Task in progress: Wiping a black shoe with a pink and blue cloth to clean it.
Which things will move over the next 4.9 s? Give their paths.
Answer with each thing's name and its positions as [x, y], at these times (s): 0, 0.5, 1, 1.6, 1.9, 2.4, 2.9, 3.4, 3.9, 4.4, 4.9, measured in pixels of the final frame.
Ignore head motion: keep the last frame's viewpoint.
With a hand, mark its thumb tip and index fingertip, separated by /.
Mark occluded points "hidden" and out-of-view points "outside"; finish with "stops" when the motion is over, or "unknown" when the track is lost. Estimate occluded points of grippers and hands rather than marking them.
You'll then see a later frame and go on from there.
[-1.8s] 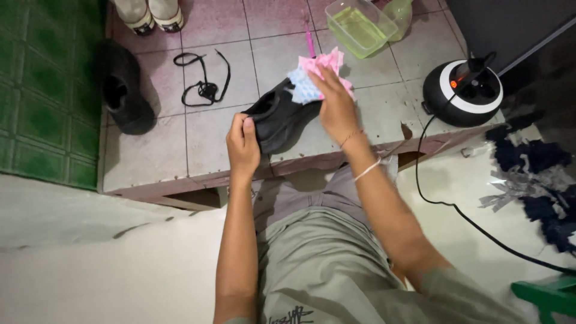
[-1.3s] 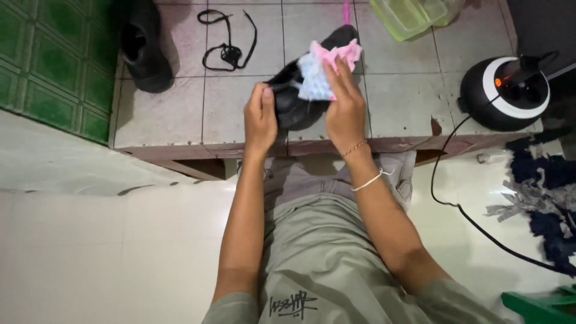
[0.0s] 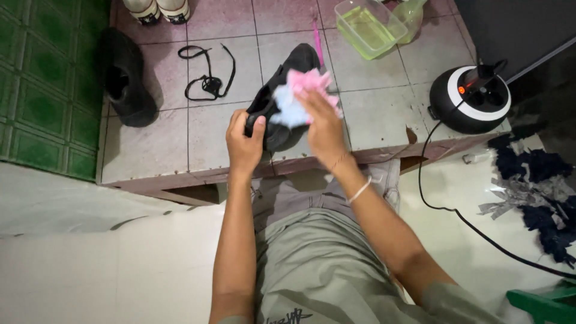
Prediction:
black shoe: [283, 95] [296, 86] [300, 106] [305, 102] [300, 100] [309, 96] [304, 103] [306, 101] [304, 104] [294, 100] [274, 99]
pink and blue cloth: [302, 97] [296, 129] [314, 68] [357, 85] [337, 69] [308, 103] [313, 54] [308, 98] [320, 58] [322, 80] [296, 135]
left hand: [263, 116]/[255, 129] [267, 122]/[258, 131] [294, 140]/[280, 141] [292, 146]/[273, 149] [305, 150]/[302, 155] [322, 146]/[316, 153] [311, 147]/[306, 154] [309, 148]/[307, 153] [309, 143]/[300, 153] [295, 138]/[286, 149] [270, 148]/[273, 145]
right hand: [315, 112]/[294, 94] [299, 137]/[280, 129] [326, 76]/[304, 54] [371, 100]/[365, 72] [356, 90]/[341, 61] [314, 116]/[289, 110] [334, 72]/[311, 47] [301, 130]/[288, 114] [345, 74]/[315, 58] [333, 97]/[321, 80] [304, 156]/[291, 137]

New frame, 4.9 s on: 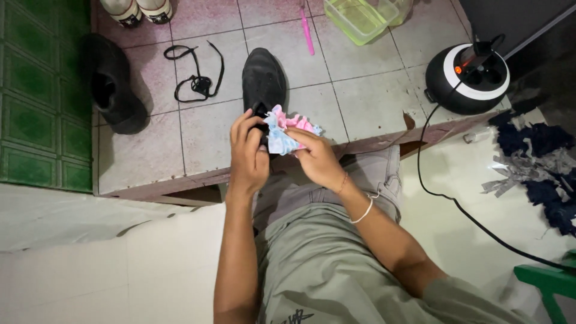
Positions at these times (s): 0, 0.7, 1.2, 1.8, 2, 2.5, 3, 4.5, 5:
black shoe: [264, 94] [269, 99] [268, 95] [309, 97] [311, 101] [298, 99] [309, 101] [307, 77] [303, 73]
pink and blue cloth: [290, 130] [301, 96] [333, 77] [359, 73] [361, 70] [338, 86] [344, 67] [295, 107] [294, 110]
left hand: [263, 145]/[266, 142] [292, 101]/[289, 115] [320, 75]/[314, 58] [303, 122]/[282, 65] [302, 126]/[285, 86] [306, 121]/[284, 103] [307, 127]/[284, 106] [298, 138]/[254, 96] [282, 133]/[247, 97]
right hand: [299, 151]/[285, 132] [326, 111]/[308, 86] [334, 103]/[326, 77] [357, 98]/[365, 76] [358, 99]/[366, 78] [331, 100]/[323, 82] [343, 87]/[333, 59] [287, 127]/[272, 124] [289, 131]/[275, 127]

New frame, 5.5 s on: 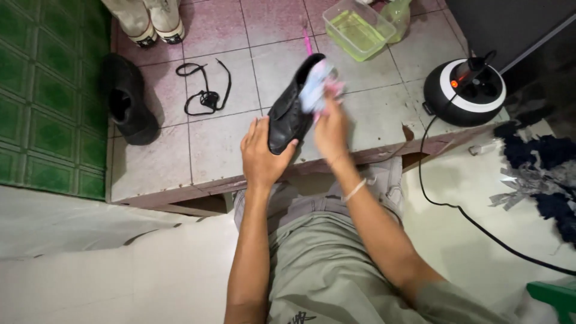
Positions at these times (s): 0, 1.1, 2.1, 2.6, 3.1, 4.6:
pink and blue cloth: [320, 87] [309, 116] [294, 129] [300, 98] [302, 90] [307, 97]
left hand: [297, 143]/[269, 117] [285, 142]/[261, 116] [287, 146]/[265, 119] [293, 145]/[261, 119] [291, 145]/[246, 116] [297, 152]/[268, 123]
right hand: [324, 113]/[323, 91] [316, 132]/[302, 113] [301, 137]/[280, 130] [302, 108]/[285, 99] [300, 103]/[284, 91] [309, 120]/[304, 112]

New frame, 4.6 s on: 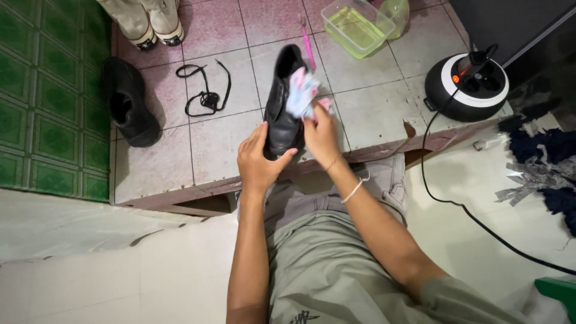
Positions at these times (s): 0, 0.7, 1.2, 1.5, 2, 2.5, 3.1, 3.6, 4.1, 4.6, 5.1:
black shoe: [284, 103] [283, 92] [285, 95] [291, 102] [294, 108] [288, 105] [305, 114] [288, 113] [285, 120] [284, 119] [277, 124]
pink and blue cloth: [305, 95] [291, 122] [285, 104] [308, 96] [312, 90] [313, 139] [340, 92] [311, 126] [330, 95] [332, 113] [316, 101]
left hand: [296, 150]/[266, 121] [294, 153]/[271, 133] [295, 150]/[270, 134] [302, 154]/[281, 131] [280, 96]/[282, 84] [278, 98]/[271, 88] [298, 116]/[283, 116] [284, 149]/[260, 117] [273, 135]/[258, 113] [270, 132]/[254, 115] [265, 131]/[254, 122]
right hand: [307, 118]/[302, 110] [298, 144]/[281, 128] [280, 120]/[265, 103] [332, 112]/[315, 94] [330, 100]/[309, 82] [332, 154]/[305, 142] [340, 109]/[328, 87] [313, 147]/[304, 126] [326, 113]/[319, 93] [344, 126]/[351, 106] [317, 121]/[301, 106]

